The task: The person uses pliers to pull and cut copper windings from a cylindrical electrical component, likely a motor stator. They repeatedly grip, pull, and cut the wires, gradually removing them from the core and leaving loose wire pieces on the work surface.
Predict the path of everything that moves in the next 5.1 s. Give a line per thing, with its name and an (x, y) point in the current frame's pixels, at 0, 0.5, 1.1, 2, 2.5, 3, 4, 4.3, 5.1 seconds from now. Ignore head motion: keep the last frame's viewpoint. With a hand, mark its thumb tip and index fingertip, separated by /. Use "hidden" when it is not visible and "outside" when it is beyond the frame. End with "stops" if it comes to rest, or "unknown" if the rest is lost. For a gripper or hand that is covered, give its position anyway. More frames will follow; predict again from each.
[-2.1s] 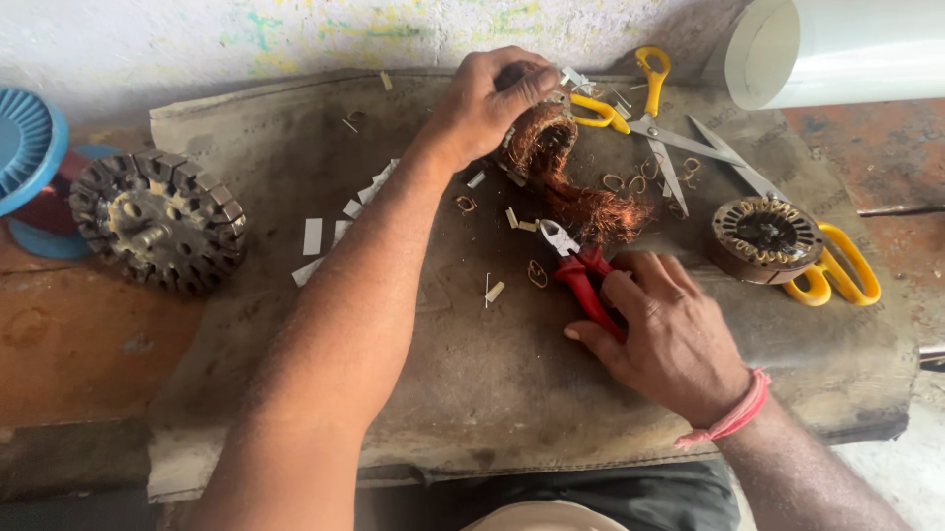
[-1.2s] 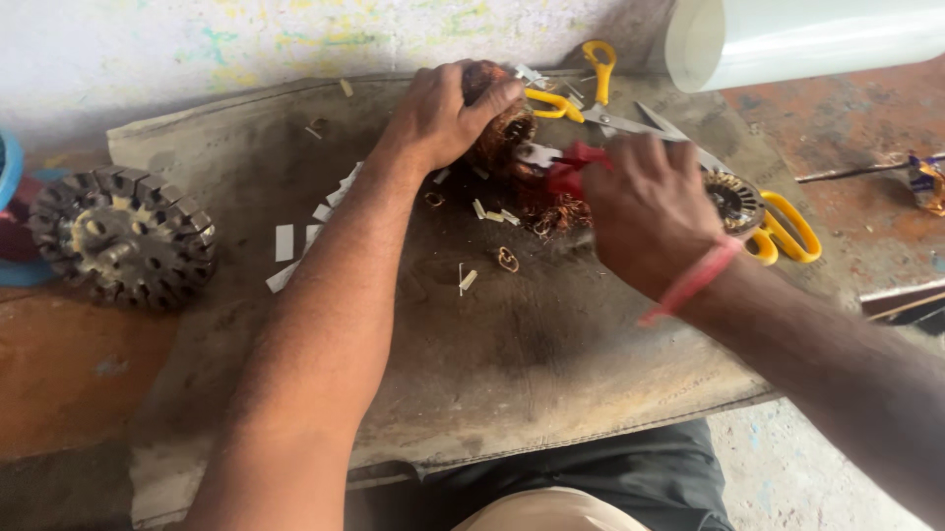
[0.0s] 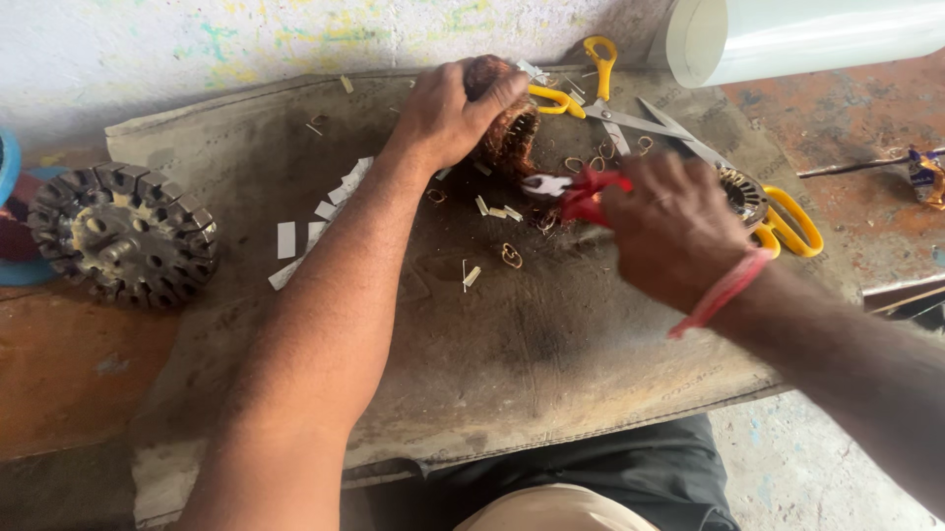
red-handled pliers: (585, 195) (564, 157) (559, 206) (546, 252) stops
left hand: (511, 89)/(492, 105) (509, 80)/(499, 74) (515, 107)/(479, 75) (488, 105)/(487, 80) (501, 104)/(490, 79) (502, 95)/(502, 88) (506, 101)/(490, 88) (500, 98)/(482, 82) (504, 104)/(490, 68)
right hand: (626, 215)/(599, 200) (608, 185)/(630, 159) (594, 245)/(597, 222) (522, 117)/(519, 83) (526, 126)/(524, 80) (525, 130)/(521, 78) (521, 145)/(520, 87) stops

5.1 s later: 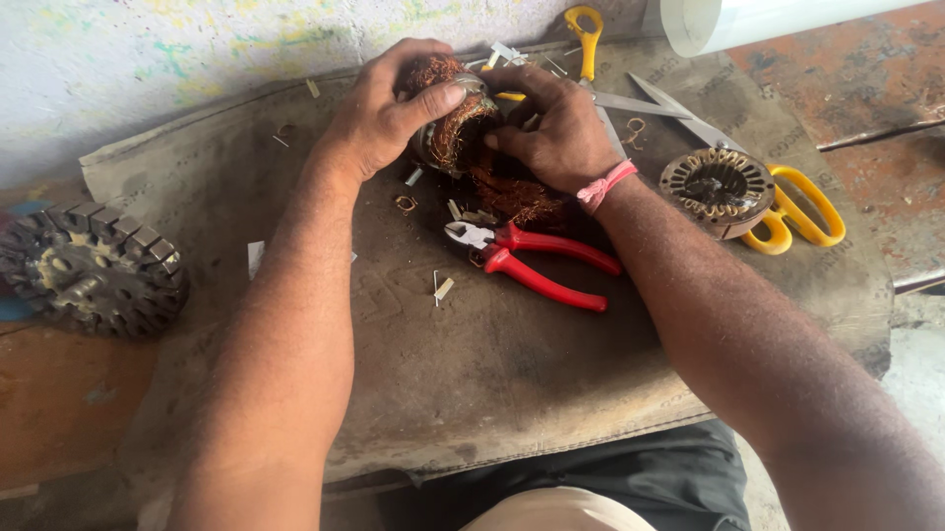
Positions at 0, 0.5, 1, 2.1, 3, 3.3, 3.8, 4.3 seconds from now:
red-handled pliers: (526, 258) (526, 258) (526, 258) (526, 258) (533, 269) (585, 222) (491, 154) (483, 142)
copper-wound motor stator: (452, 118) (455, 114) (452, 114) (447, 123) (450, 126) (447, 133) (448, 139) (449, 141)
left hand: (458, 99)/(450, 55) (452, 80)/(455, 82) (448, 82)/(460, 78) (447, 98)/(464, 79) (443, 91)/(453, 84) (443, 94)/(419, 14) (440, 90)/(453, 68) (445, 90)/(455, 69)
right hand: (490, 143)/(484, 79) (489, 141)/(486, 78) (489, 142)/(485, 78) (484, 151)/(479, 88) (550, 313)/(572, 295) (622, 279)/(636, 258) (529, 190)/(546, 138) (507, 225)/(538, 166)

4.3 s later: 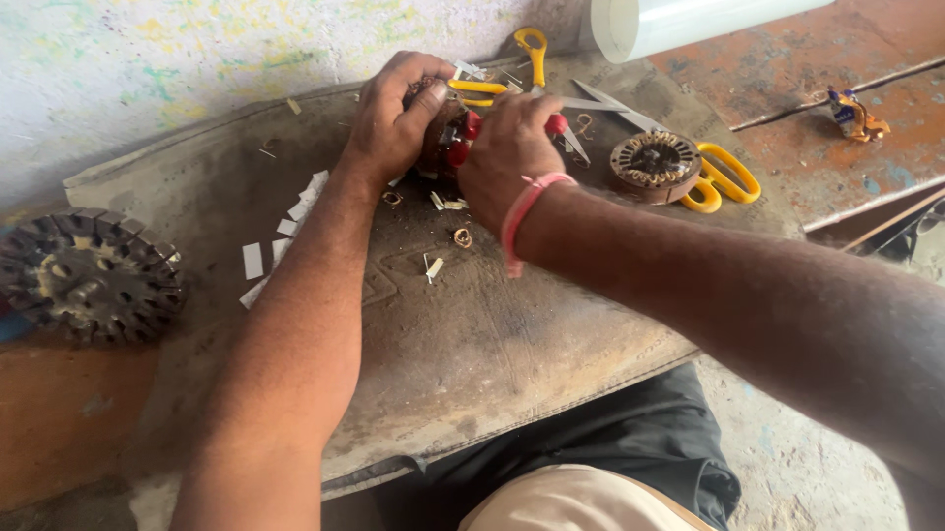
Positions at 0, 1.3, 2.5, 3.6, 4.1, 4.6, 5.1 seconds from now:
red-handled pliers: (467, 139) (497, 166) (502, 168) (522, 260) stops
right hand: (496, 199)/(518, 148) (494, 169)/(497, 176) (497, 153)/(495, 175) (526, 296)/(533, 260) (469, 148)/(460, 139) (456, 145)/(455, 140) (460, 144)/(459, 144)

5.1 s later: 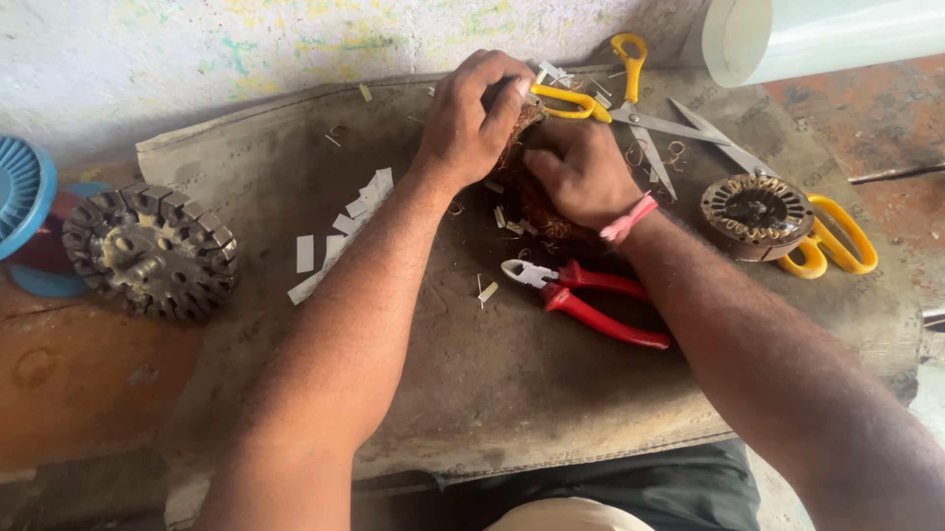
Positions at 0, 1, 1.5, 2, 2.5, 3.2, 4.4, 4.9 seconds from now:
copper-wound motor stator: (517, 131) (526, 138) (520, 139) (519, 138) (522, 136) (527, 134) (519, 152) (522, 147)
bundle of copper wire: (551, 208) (565, 199) (575, 219) (607, 129) (616, 143) (618, 158) (582, 183) (582, 170)
left hand: (523, 81)/(526, 83) (521, 79)/(525, 80) (516, 75)/(522, 77) (517, 78)/(513, 87) (518, 77)/(516, 87) (519, 77)/(515, 82) (546, 173)/(557, 169) (552, 180)/(560, 154)
right hand: (534, 160)/(532, 158) (545, 212)/(532, 182) (522, 186)/(531, 198) (576, 150)/(571, 134) (560, 176)/(554, 156) (552, 200)/(555, 181) (572, 186)/(582, 170) (569, 175)/(595, 164)

